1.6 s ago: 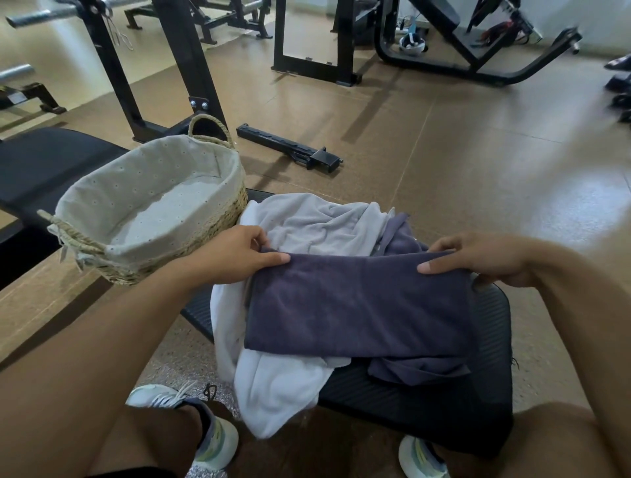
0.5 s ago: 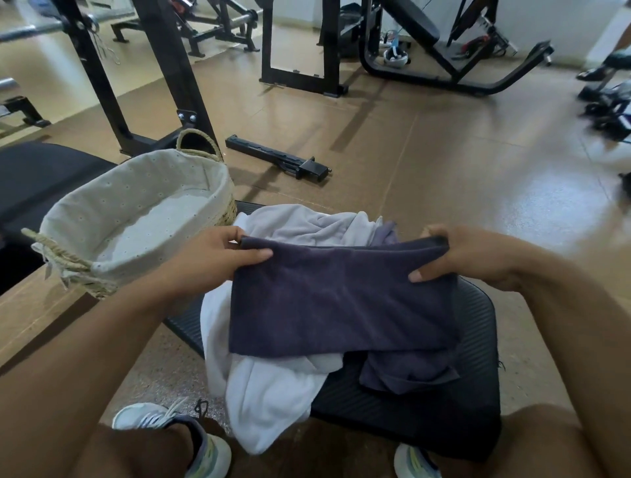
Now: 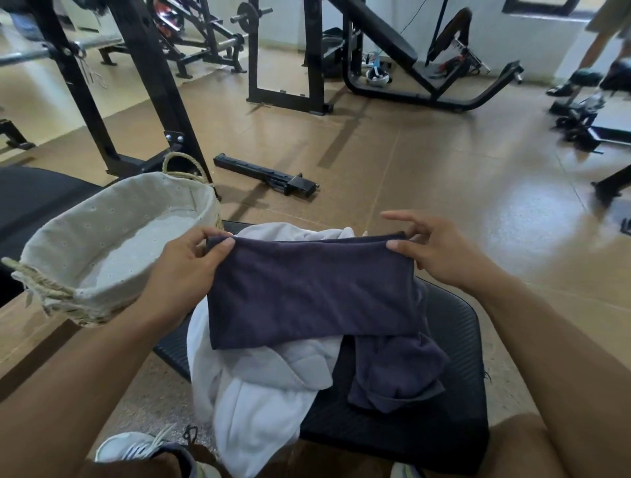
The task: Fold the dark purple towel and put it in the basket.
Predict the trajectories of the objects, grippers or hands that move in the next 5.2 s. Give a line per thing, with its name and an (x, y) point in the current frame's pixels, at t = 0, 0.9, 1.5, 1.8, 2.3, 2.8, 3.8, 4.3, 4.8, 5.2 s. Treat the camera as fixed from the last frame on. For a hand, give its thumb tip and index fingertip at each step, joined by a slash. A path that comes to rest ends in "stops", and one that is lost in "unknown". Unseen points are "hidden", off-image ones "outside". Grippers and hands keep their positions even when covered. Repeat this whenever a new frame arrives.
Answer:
dark purple towel: (314, 290) (316, 292) (306, 297) (299, 320) (296, 322) (316, 330) (315, 323) (315, 332) (313, 336) (313, 330)
left hand: (230, 240)/(235, 241) (228, 246)/(226, 245) (279, 258)/(267, 237) (291, 273)/(285, 242) (276, 283)/(284, 236) (303, 308)/(305, 235) (276, 291)/(281, 273) (287, 310)/(273, 292) (288, 320)/(278, 301) (294, 289)/(275, 294)
right hand: (390, 241)/(380, 218) (384, 242)/(397, 245) (326, 245)/(339, 238) (290, 264)/(306, 249) (274, 285)/(296, 246) (316, 290)/(302, 253) (337, 311)/(340, 285) (320, 305)/(337, 291) (322, 320)/(321, 286) (321, 298)/(338, 283)

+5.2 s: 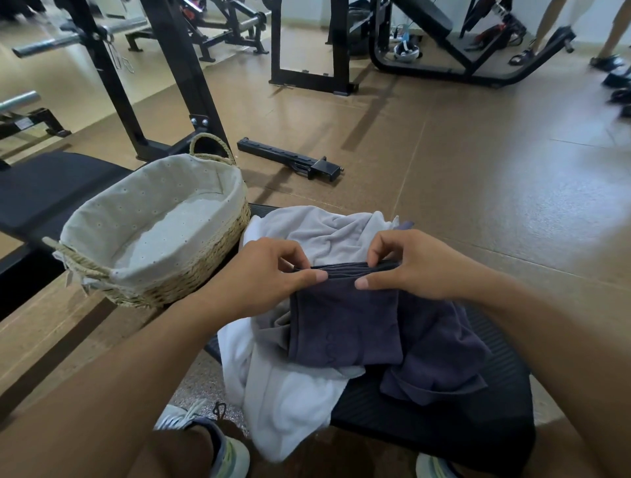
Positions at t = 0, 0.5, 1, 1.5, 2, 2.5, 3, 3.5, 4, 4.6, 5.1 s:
dark purple towel: (345, 317) (346, 315) (345, 317) (339, 283) (328, 273) (330, 281) (329, 274) (336, 273) (315, 284) (190, 244) (117, 229)
left hand: (325, 274)/(305, 278) (319, 278)/(310, 266) (323, 276)/(307, 266) (321, 264)/(309, 245) (282, 256)/(302, 248) (314, 291)/(304, 283) (311, 294)/(305, 270) (321, 256)/(320, 235) (303, 260)/(301, 210) (136, 226)/(135, 207) (129, 246)/(59, 207)
right hand: (354, 284)/(372, 268) (358, 280)/(370, 261) (360, 303)/(355, 267) (357, 265)/(361, 243) (370, 257)/(359, 249) (356, 307)/(362, 277) (358, 290)/(356, 270) (347, 283)/(340, 250) (325, 273)/(305, 239) (203, 228)/(191, 206) (127, 207)/(123, 207)

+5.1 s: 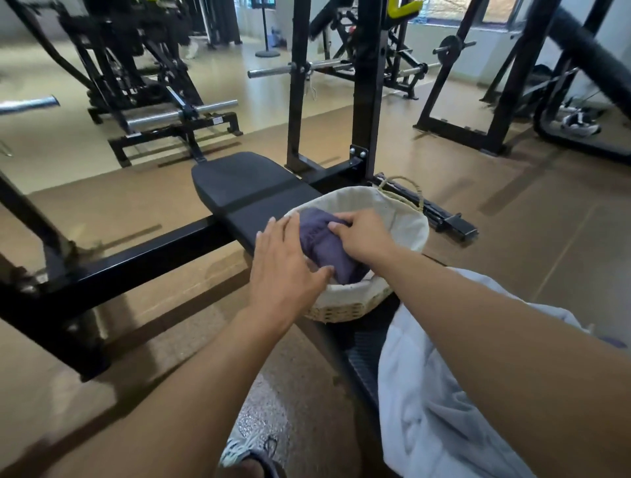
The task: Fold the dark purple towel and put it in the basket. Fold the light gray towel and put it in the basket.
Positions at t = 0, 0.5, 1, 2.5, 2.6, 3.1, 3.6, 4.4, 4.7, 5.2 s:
dark purple towel: (325, 244) (323, 262) (315, 265) (360, 279) stops
light gray towel: (458, 399) (458, 399) (458, 399) (458, 399) (458, 399) (495, 366) (492, 353) (510, 364) (498, 364) (468, 349)
left hand: (332, 263)/(293, 212) (323, 264)/(302, 228) (313, 265)/(300, 231) (496, 369)/(485, 336) (517, 391)/(495, 348) (496, 422)/(482, 393) (483, 308)/(466, 318) (546, 363)/(515, 377) (546, 373)/(470, 356) (435, 292)/(441, 311)
right hand: (331, 225)/(324, 223) (318, 237)/(320, 224) (319, 274)/(309, 276) (551, 367)/(541, 355) (560, 379)/(546, 362) (538, 459)/(542, 435) (568, 371)/(578, 380) (584, 371)/(561, 354) (595, 339)/(570, 326) (552, 381)/(547, 373)

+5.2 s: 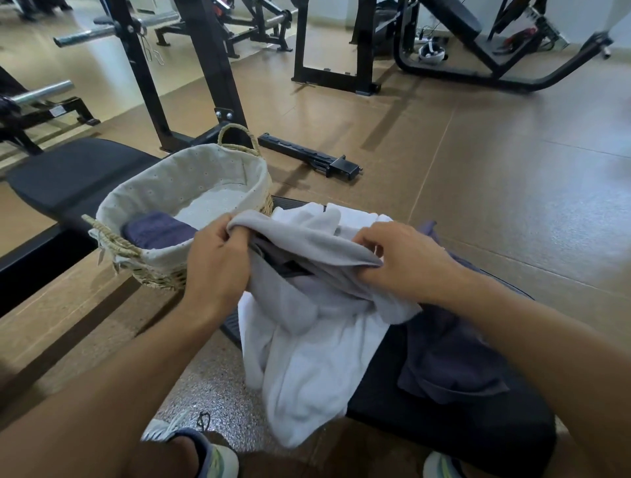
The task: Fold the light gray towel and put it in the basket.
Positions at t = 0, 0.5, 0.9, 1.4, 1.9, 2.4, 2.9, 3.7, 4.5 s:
light gray towel: (314, 266) (307, 266) (302, 263) (295, 171) (296, 240) (300, 244) (299, 246) (294, 261) (322, 296)
left hand: (243, 223)/(257, 239) (324, 313)/(261, 325) (291, 300)/(270, 311) (107, 166)/(131, 156) (315, 257)/(330, 260) (312, 259)/(341, 258) (333, 276)/(337, 259) (210, 199)/(234, 212) (221, 198)/(232, 219)
right hand: (359, 266)/(355, 261) (356, 265)/(358, 244) (366, 271)/(330, 254) (455, 144)/(447, 153) (323, 273)/(327, 280) (325, 264)/(335, 265) (324, 267)/(329, 274) (321, 331)/(371, 311) (408, 387)/(454, 353)

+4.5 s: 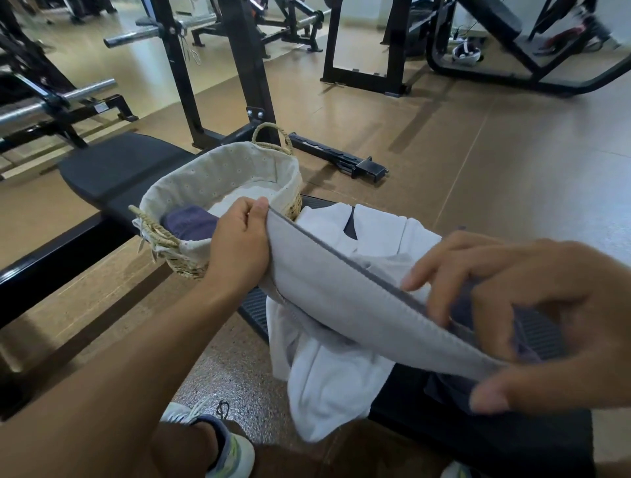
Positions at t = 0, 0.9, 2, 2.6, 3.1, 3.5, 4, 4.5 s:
light gray towel: (355, 296) (372, 290) (414, 245) (398, 336) (396, 333) (399, 333) (388, 370) (386, 370)
left hand: (258, 194)/(266, 215) (284, 204)/(302, 225) outside/(157, 96) (326, 229)/(290, 242) (309, 218)/(298, 232) (336, 234)/(314, 247) (372, 291)/(356, 283) (372, 292)/(361, 284)
right hand: (451, 392)/(500, 361) (467, 290)/(474, 284) outside (465, 211)/(464, 229) (479, 204)/(476, 230) (449, 205)/(445, 232) (362, 273)/(374, 278) (361, 275)/(380, 279)

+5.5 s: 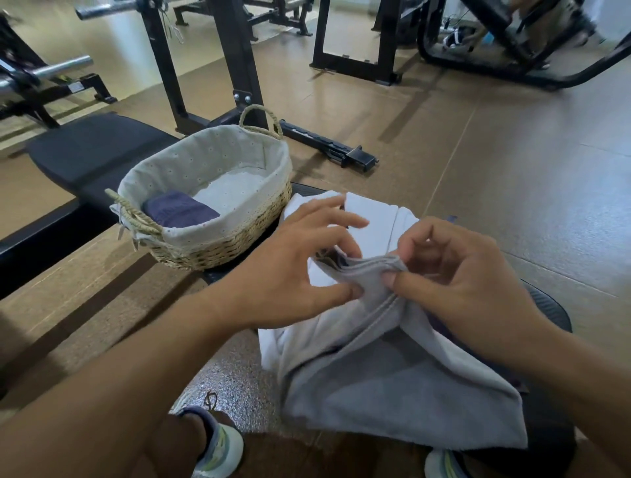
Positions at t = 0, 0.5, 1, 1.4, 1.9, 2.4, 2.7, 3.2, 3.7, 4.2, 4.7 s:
light gray towel: (385, 355) (383, 353) (355, 347) (329, 324) (390, 274) (377, 296) (379, 307) (370, 306) (370, 302) (380, 292) (369, 295)
left hand: (363, 285)/(359, 261) (366, 220)/(367, 260) (374, 259)/(329, 260) (321, 187)/(317, 188) (284, 190)/(275, 196) (276, 240)/(277, 232) (271, 238)/(281, 237) (269, 244)/(275, 245) (266, 242)/(269, 240) (266, 243)/(275, 241) (270, 254)/(272, 254)
right hand: (377, 275)/(394, 268) (405, 230)/(421, 213) (365, 265)/(373, 238) (359, 325)/(338, 310) (478, 265)/(441, 245) (447, 276)/(463, 273) (463, 317)/(465, 314) (440, 293)/(444, 289) (447, 307)/(457, 296) (467, 268)/(469, 275) (447, 292)/(446, 293)

